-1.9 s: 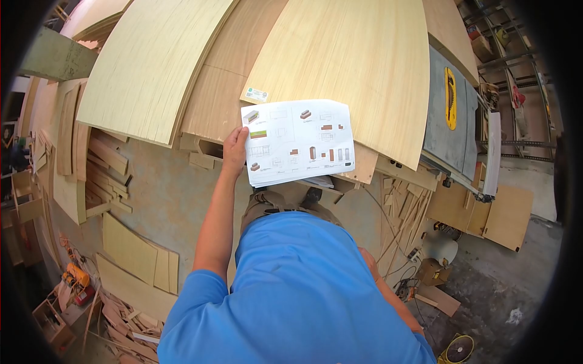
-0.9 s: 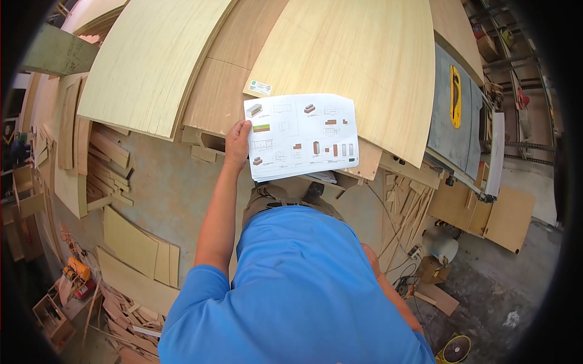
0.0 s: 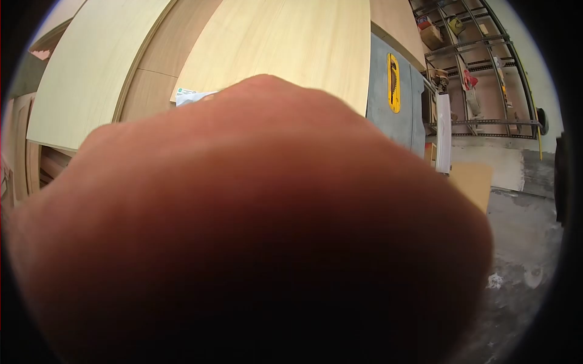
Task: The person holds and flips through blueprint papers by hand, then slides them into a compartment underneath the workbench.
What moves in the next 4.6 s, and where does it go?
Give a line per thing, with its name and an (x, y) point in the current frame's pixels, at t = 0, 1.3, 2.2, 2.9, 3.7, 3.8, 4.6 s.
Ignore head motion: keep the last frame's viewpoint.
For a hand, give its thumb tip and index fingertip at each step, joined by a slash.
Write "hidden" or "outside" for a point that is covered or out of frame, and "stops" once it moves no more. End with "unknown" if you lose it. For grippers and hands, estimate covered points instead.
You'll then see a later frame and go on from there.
white blueprint papers: (193, 97) (193, 97) (193, 97) (193, 97) (193, 97) (193, 97) (222, 139)
left hand: (353, 309)/(349, 232) (347, 352)/(327, 311) (313, 352)/(314, 286) outside/(324, 283) (145, 340)/(234, 236) (160, 157)/(190, 133) (180, 166)/(181, 163)
right hand: (302, 252)/(302, 244) (300, 257)/(299, 247) (302, 259)/(302, 248) (302, 260)/(302, 250) (301, 257)/(300, 248) (301, 257)/(302, 244) (270, 171)/(292, 145)

